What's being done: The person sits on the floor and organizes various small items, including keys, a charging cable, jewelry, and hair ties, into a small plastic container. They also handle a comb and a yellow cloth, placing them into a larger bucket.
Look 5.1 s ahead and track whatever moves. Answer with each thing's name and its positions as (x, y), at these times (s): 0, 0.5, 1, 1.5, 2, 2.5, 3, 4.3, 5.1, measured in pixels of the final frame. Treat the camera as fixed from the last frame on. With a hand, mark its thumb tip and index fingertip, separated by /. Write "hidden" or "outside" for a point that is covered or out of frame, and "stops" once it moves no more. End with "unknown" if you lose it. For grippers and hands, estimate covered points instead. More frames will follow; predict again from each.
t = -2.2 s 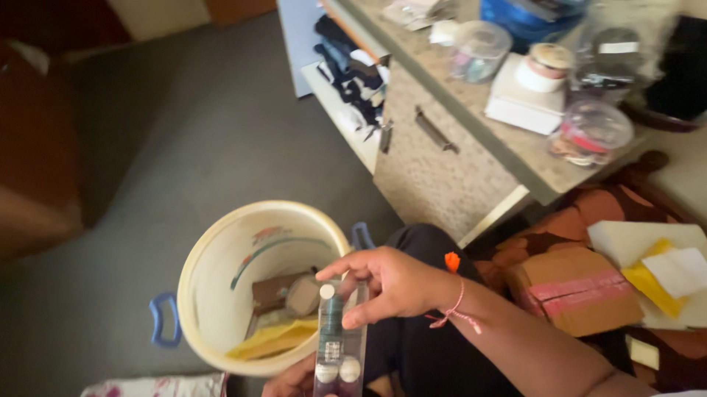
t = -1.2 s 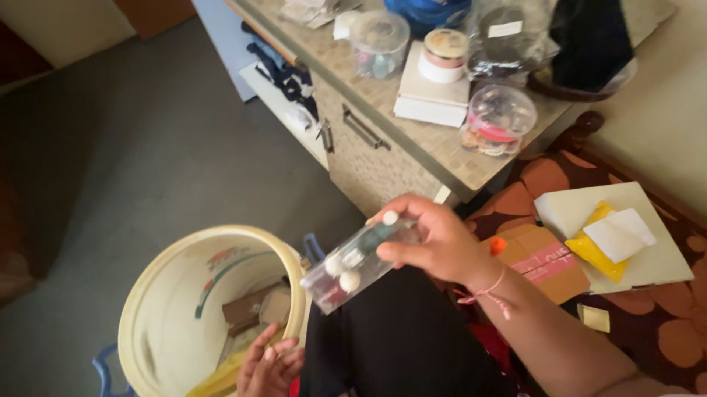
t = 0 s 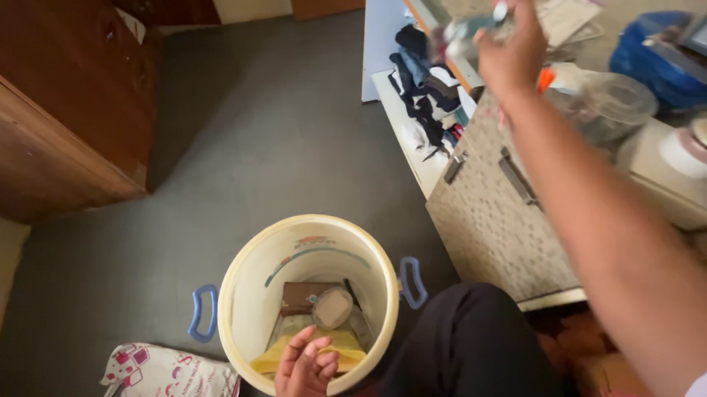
large cream bucket with blue handles: (308, 303) (308, 303) (308, 303) (325, 254) (331, 247) (333, 255) (320, 237) (209, 388) (209, 388)
round clear patterned plastic container: (333, 307) (333, 307) (333, 307) (333, 307) (350, 278) (356, 292) (332, 273) outside outside
round blue plastic lid: hidden hidden hidden hidden hidden (356, 282) (336, 264) (343, 369) (385, 354)
left hand: (310, 350)/(309, 332) (292, 330)/(309, 313) (260, 335)/(218, 299) (303, 346)/(237, 307) (317, 342)/(251, 304) (262, 322)/(265, 320) (310, 352)/(242, 306) outside/(282, 324) outside/(310, 340)

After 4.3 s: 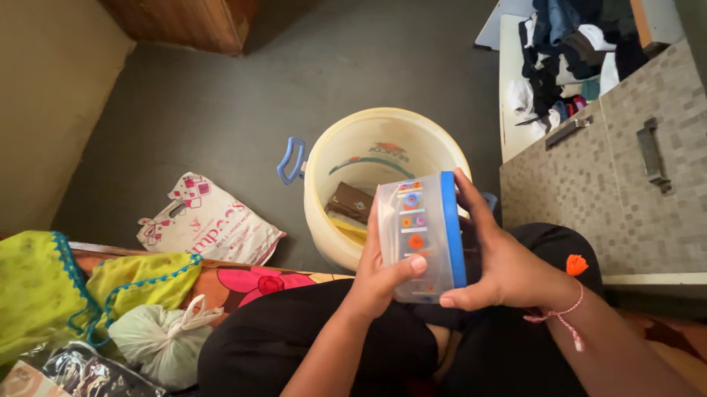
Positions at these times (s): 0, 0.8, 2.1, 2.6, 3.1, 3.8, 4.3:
round clear patterned plastic container: (416, 238) (409, 246) (426, 283) (426, 281) (440, 292) (437, 285) (436, 268)
round blue plastic lid: (453, 234) (488, 238) (570, 248) (568, 249) (564, 252) (544, 244) (492, 211)
black-headed key on a ring: hidden hidden (420, 278) (421, 276) (434, 286) (432, 281) (434, 263)
small clear rectangular box: hidden hidden (425, 292) (427, 290) (438, 301) (434, 297) (438, 279)
white charging cable: hidden hidden (433, 294) (435, 292) (448, 302) (445, 295) (453, 280)
handwritten paper note: hidden hidden (409, 252) (409, 254) (423, 262) (421, 259) hidden
left hand: (419, 263)/(391, 187) (381, 265)/(409, 211) (349, 271)/(432, 224) (352, 270)/(435, 221) (357, 277)/(437, 243) (356, 269)/(438, 236) (372, 266)/(433, 242)
right hand: (445, 304)/(457, 173) (515, 294)/(455, 219) (626, 272)/(569, 230) (625, 273)/(564, 231) (629, 270)/(562, 229) (625, 265)/(552, 225) (530, 255)/(530, 214)

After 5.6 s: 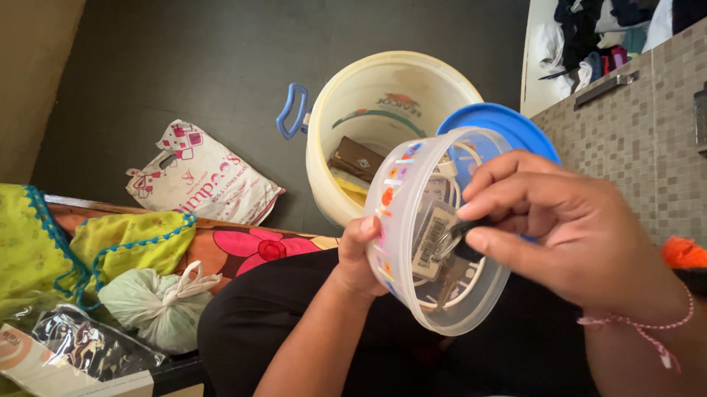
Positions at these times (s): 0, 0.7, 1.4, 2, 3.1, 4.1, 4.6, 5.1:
round clear patterned plastic container: (440, 230) (440, 232) (439, 232) (438, 232) (432, 235) (448, 251) (448, 242) (432, 224)
round blue plastic lid: (498, 160) (498, 168) (499, 166) (497, 163) (494, 162) (525, 184) (504, 174) (495, 161)
black-headed key on a ring: (468, 243) (487, 228) (502, 235) (529, 200) (543, 206) (695, 196) hidden hidden
small clear rectangular box: (437, 243) (432, 243) (430, 242) (427, 240) (425, 241) (433, 252) (448, 258) (499, 279)
white charging cable: (451, 254) (451, 251) (449, 243) (446, 235) (444, 237) (453, 247) (453, 297) (433, 224)
handwritten paper note: (433, 204) (429, 201) (431, 201) (427, 198) (425, 202) (433, 213) (422, 211) (412, 209)
left hand: (368, 218)/(432, 192) (366, 218)/(440, 189) (368, 219)/(442, 188) (363, 221)/(430, 192) (364, 222)/(432, 193) (362, 235)/(444, 199) (380, 243)/(437, 226) (351, 219)/(423, 180)
right hand: (480, 244)/(469, 223) (513, 219)/(490, 199) (520, 255)/(509, 204) (552, 212)/(535, 205) (571, 208)/(532, 214) outside/(675, 191) (444, 280)/(451, 236) (552, 320)/(543, 305)

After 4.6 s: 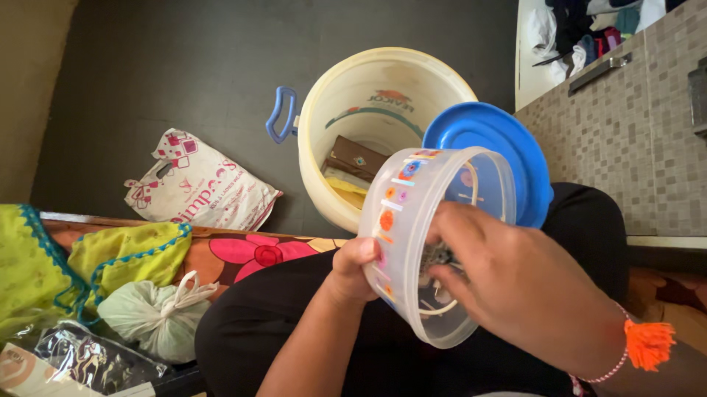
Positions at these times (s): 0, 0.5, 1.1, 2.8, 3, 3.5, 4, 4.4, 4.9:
round clear patterned plastic container: (437, 243) (418, 225) (398, 217) (411, 208) (422, 215) (426, 210) (431, 198) (416, 180) (365, 159)
round blue plastic lid: (488, 171) (477, 159) (457, 159) (489, 150) (496, 144) (488, 136) (471, 128) (446, 116) (426, 92)
small clear rectangular box: (435, 259) (485, 278) (502, 265) hidden hidden hidden hidden hidden hidden
white charging cable: (444, 298) (418, 225) (402, 220) (409, 210) (422, 215) (430, 240) (436, 223) (452, 202) (577, 220)
handwritten paper note: (407, 213) (398, 211) (383, 205) (391, 194) (405, 202) (413, 207) (411, 191) (410, 179) (350, 155)
left hand: (368, 247)/(427, 227) (336, 225)/(408, 182) (328, 216)/(390, 168) (335, 197)/(409, 152) (346, 204)/(413, 156) (360, 205)/(417, 168) (375, 192)/(422, 172) (357, 183)/(406, 154) (283, 171)/(344, 116)
right hand: (433, 281)/(437, 237) (540, 316)/(528, 302) (523, 302)/(537, 298) (671, 140)/(683, 106) (516, 215)/(493, 179) (430, 191)/(414, 160) (438, 181)/(430, 158) (463, 169)/(471, 153) (586, 193)/(579, 182)

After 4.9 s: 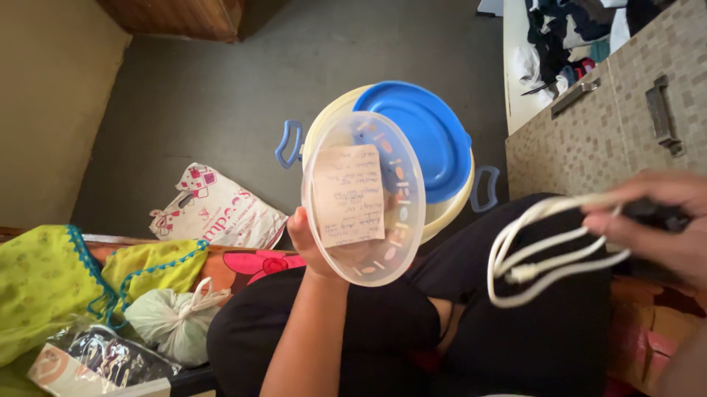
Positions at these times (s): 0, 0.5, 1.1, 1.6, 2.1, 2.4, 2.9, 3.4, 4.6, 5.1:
round clear patterned plastic container: (363, 198) (388, 218) (413, 229) (386, 222) (385, 219) (383, 218) (380, 219) (239, 190) (250, 171) (331, 189)
round blue plastic lid: (413, 141) (438, 158) (455, 169) (435, 158) (434, 156) (433, 155) (427, 152) (298, 110) (300, 97) (369, 123)
black-headed key on a ring: (652, 214) (547, 280) hidden hidden hidden (562, 259) (555, 244) (551, 197) (438, 158) (490, 169)
white charging cable: (555, 249) (441, 311) stops
handwritten paper note: (350, 195) (374, 206) (409, 229) (488, 310) (486, 311) (524, 217) (506, 204) (504, 158) hidden hidden
left hand: (293, 210)/(345, 162) (316, 223)/(378, 173) (353, 230)/(405, 189) (314, 233)/(398, 175) (316, 230)/(397, 176) (317, 228)/(396, 174) (311, 230)/(393, 172) (205, 237)/(270, 160) (218, 181)/(276, 146) (270, 193)/(339, 153)
right hand: (563, 225)/(559, 215) (490, 284)/(483, 255) (417, 260)/(415, 217) (501, 309)/(530, 311) (509, 318)/(534, 310) (523, 255)/(527, 243) (521, 238)/(518, 220) (512, 186)/(515, 180) (426, 169)/(426, 166) (496, 170)/(462, 157)

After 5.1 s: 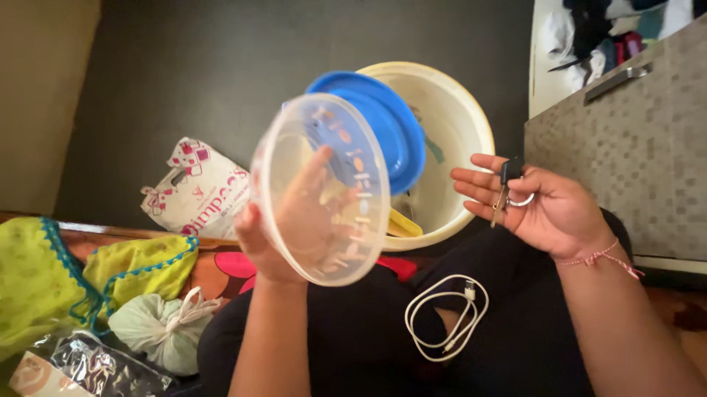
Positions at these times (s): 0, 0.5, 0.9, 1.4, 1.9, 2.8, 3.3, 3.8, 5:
round clear patterned plastic container: (321, 190) (373, 316) (331, 394) (443, 379) (429, 394) (442, 386) (450, 383) (455, 378) (455, 378)
round blue plastic lid: (367, 132) (443, 285) (400, 356) (461, 340) (459, 363) (459, 363) (501, 379) (505, 372) (505, 372)
black-headed key on a ring: (508, 179) (584, 252) (535, 329) (533, 333) (487, 378) (422, 378) (421, 392) outside hidden
left hand: (243, 212)/(330, 157) (285, 327)/(385, 254) outside/(343, 329) (395, 385)/(430, 347) outside/(373, 360) outside/(384, 375) outside/(391, 376) outside outside
right hand: (515, 181)/(474, 160) (581, 260)/(556, 232) (556, 332)/(506, 285) (546, 345)/(504, 292) (488, 391)/(454, 338) (475, 303)/(474, 274) (516, 368)/(524, 301) (486, 287)/(491, 245) (496, 338)/(494, 295)

